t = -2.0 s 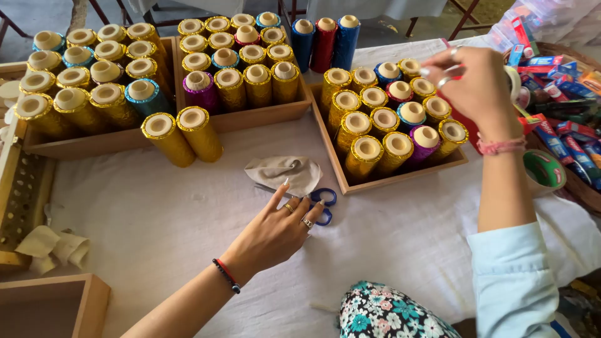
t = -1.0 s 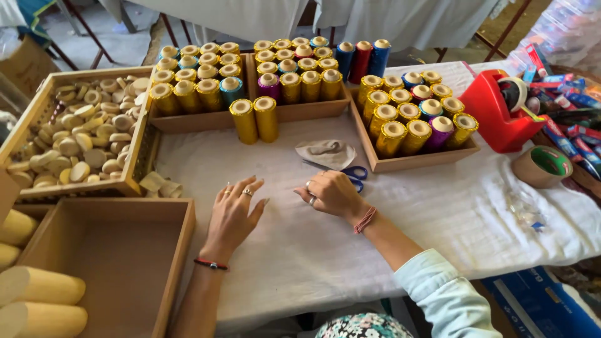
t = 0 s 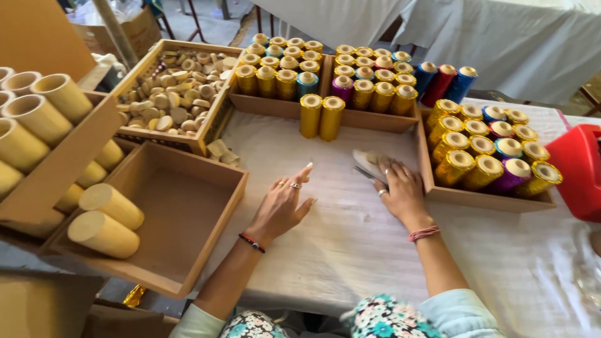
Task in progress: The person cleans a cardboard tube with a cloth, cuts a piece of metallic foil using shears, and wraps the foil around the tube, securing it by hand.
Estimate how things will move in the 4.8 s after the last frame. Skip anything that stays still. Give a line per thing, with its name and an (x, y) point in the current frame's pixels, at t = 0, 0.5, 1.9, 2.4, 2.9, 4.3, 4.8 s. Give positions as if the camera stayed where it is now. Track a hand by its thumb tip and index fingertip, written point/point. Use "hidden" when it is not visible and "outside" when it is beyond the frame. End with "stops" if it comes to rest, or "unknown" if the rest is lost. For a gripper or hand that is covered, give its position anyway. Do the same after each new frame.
white cloth: (373, 163) (336, 188) (366, 167) (351, 158) (372, 171) (356, 155) (326, 176)
plain cardboard tube: (112, 207) (112, 207) (341, 165) (327, 166) (345, 175) (346, 192) (345, 171)
left hand: (312, 200)/(307, 165) (273, 179)/(257, 156) (317, 147)/(320, 161) (307, 150)/(318, 172) (348, 190)/(341, 167) (340, 183)/(352, 181) (319, 174)/(337, 179)
right hand: (375, 179)/(384, 155) (348, 193)/(351, 186) (357, 173)/(370, 164) (347, 166)/(361, 152) (370, 164)/(373, 160) (350, 174)/(354, 152) (327, 186)/(318, 169)

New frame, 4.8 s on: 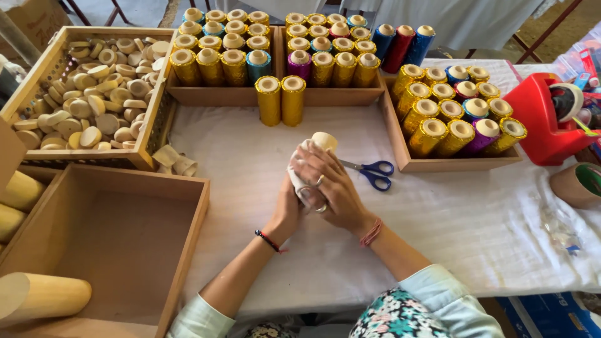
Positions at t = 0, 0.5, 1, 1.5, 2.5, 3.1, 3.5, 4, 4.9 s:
white cloth: (300, 174) (337, 154) (316, 161) (302, 164) (327, 161) (323, 158) (305, 151) (308, 165) (334, 155)
plain cardboard tube: (316, 158) (331, 179) (319, 161) (299, 155) (318, 165) (316, 170) (298, 169) (295, 160) (322, 181)
left hand: (290, 167)/(309, 168) (316, 175)/(325, 165) (302, 176)/(307, 161) (287, 171)/(284, 151) (324, 201)/(297, 138) (323, 204)/(301, 148) (314, 184)/(289, 140) (311, 184)/(277, 130) (333, 212)/(306, 151)
right hand: (304, 185)/(290, 168) (345, 150)/(335, 140) (316, 171)/(302, 156) (309, 183)/(296, 161) (326, 157)/(323, 150) (328, 155)/(323, 143) (300, 182)/(304, 145) (308, 182)/(310, 157) (332, 161)/(321, 150)

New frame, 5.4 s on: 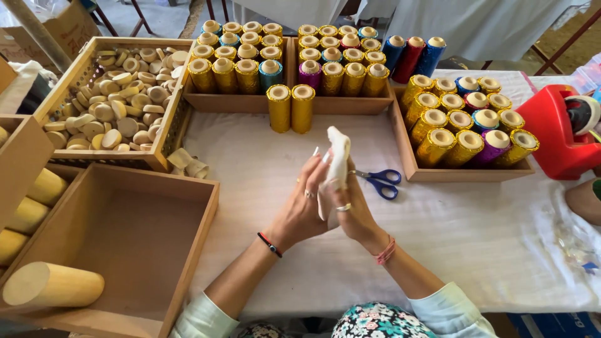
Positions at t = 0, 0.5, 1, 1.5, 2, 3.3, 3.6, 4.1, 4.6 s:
white cloth: (335, 164) (317, 167) (337, 182) (345, 195) (336, 192) (356, 169) (368, 166) (368, 168) (365, 176)
plain cardboard tube: (329, 192) (304, 174) (320, 175) (327, 179) (323, 182) (334, 177) (332, 167) (335, 172) (339, 177)
left hand: (342, 210)/(326, 159) (329, 196)/(303, 152) (337, 195)/(306, 144) (345, 203)/(312, 151) (330, 199)/(318, 161) (326, 196)/(326, 164) (336, 183)/(315, 158) (340, 190)/(322, 167) (339, 193)/(333, 170)
right hand: (325, 185)/(338, 150) (311, 199)/(320, 161) (342, 175)/(329, 154) (345, 169)/(320, 173) (331, 177)/(325, 166) (354, 167)/(355, 161) (364, 158)/(355, 158) (362, 156)/(354, 155) (359, 160)/(352, 161)

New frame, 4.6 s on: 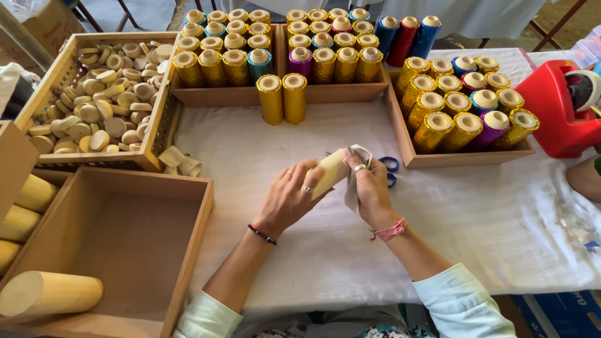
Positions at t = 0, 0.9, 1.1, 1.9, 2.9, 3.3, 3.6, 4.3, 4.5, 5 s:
white cloth: (357, 169) (357, 164) (342, 160) (306, 163) (334, 195) (329, 141) (332, 154) (349, 156) (358, 159) (315, 162)
plain cardboard tube: (329, 172) (327, 163) (319, 170) (294, 169) (321, 177) (306, 162) (319, 173) (327, 167) (338, 172) (318, 184)
left hand: (330, 188)/(322, 165) (309, 174)/(320, 155) (322, 184)/(312, 154) (294, 166)/(306, 158) (340, 195)/(312, 159) (319, 175)/(295, 140) (332, 189)/(305, 147) (316, 174)/(309, 163) (332, 193)/(325, 166) (335, 197)/(323, 183)
right hand: (350, 153)/(343, 154) (350, 152)/(345, 157) (333, 161)/(328, 162) (312, 189)/(312, 157) (327, 174)/(317, 175) (340, 159)/(331, 149) (335, 160)/(337, 159) (356, 154)/(350, 153) (367, 146)/(350, 145) (332, 178)/(323, 159)

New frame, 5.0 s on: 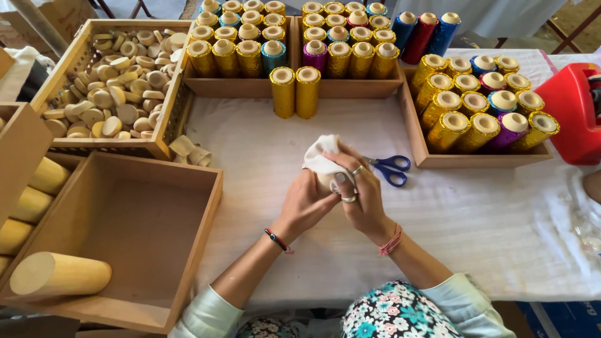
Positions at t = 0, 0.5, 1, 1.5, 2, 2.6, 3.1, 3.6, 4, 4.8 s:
white cloth: (324, 155) (366, 144) (303, 178) (328, 146) (349, 150) (353, 149) (356, 155) (349, 169) (335, 179) (335, 178)
plain cardboard tube: (326, 178) (325, 171) (293, 152) (316, 174) (332, 167) (323, 168) (337, 171) (289, 139) (291, 144) (291, 144)
left hand: (342, 191)/(331, 177) (316, 163)/(327, 166) (274, 145)/(298, 143) (320, 170)/(314, 151) (335, 185)/(322, 146) (322, 178)/(331, 160) (338, 189)/(327, 147) (300, 159)/(283, 135) (277, 134)/(253, 112) (113, 107)/(104, 82)
right hand: (341, 172)/(333, 152) (375, 149)/(371, 136) (311, 194)/(302, 178) (334, 158)/(331, 158) (355, 151)/(349, 149) (353, 153)/(348, 151) (362, 145)/(355, 142) (358, 146)/(349, 149) (333, 164)/(327, 164) (333, 165)/(332, 170)

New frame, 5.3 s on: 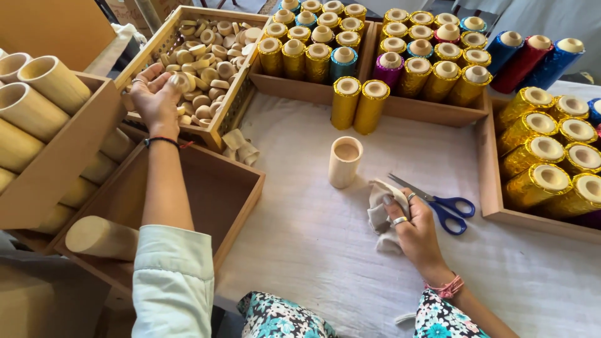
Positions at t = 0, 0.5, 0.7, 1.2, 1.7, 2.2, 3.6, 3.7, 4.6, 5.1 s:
white cloth: (384, 212) (380, 212) (381, 213) (383, 213) (424, 220) (418, 178) (408, 178) (409, 184) (392, 179) (394, 189)
small round wooden cap: hidden hidden hidden (175, 50) (446, 169) (405, 186) hidden hidden hidden hidden
left hand: (175, 78)/(162, 66) (188, 98)/(190, 93) (186, 104)/(190, 93) (171, 53)/(174, 54) (438, 179)/(426, 168) (405, 198)/(405, 168) (394, 186)/(403, 186) (392, 184)/(397, 180) (383, 187)/(393, 184) (386, 187)/(392, 179)
right hand: (386, 199)/(383, 204) (382, 200)/(378, 205) (381, 201)/(378, 205) (384, 202)/(381, 202) (438, 186)/(418, 180) (420, 200)/(428, 175) (410, 195)/(412, 179) (410, 195)/(415, 183) (406, 197)/(398, 175) (414, 196)/(408, 174)

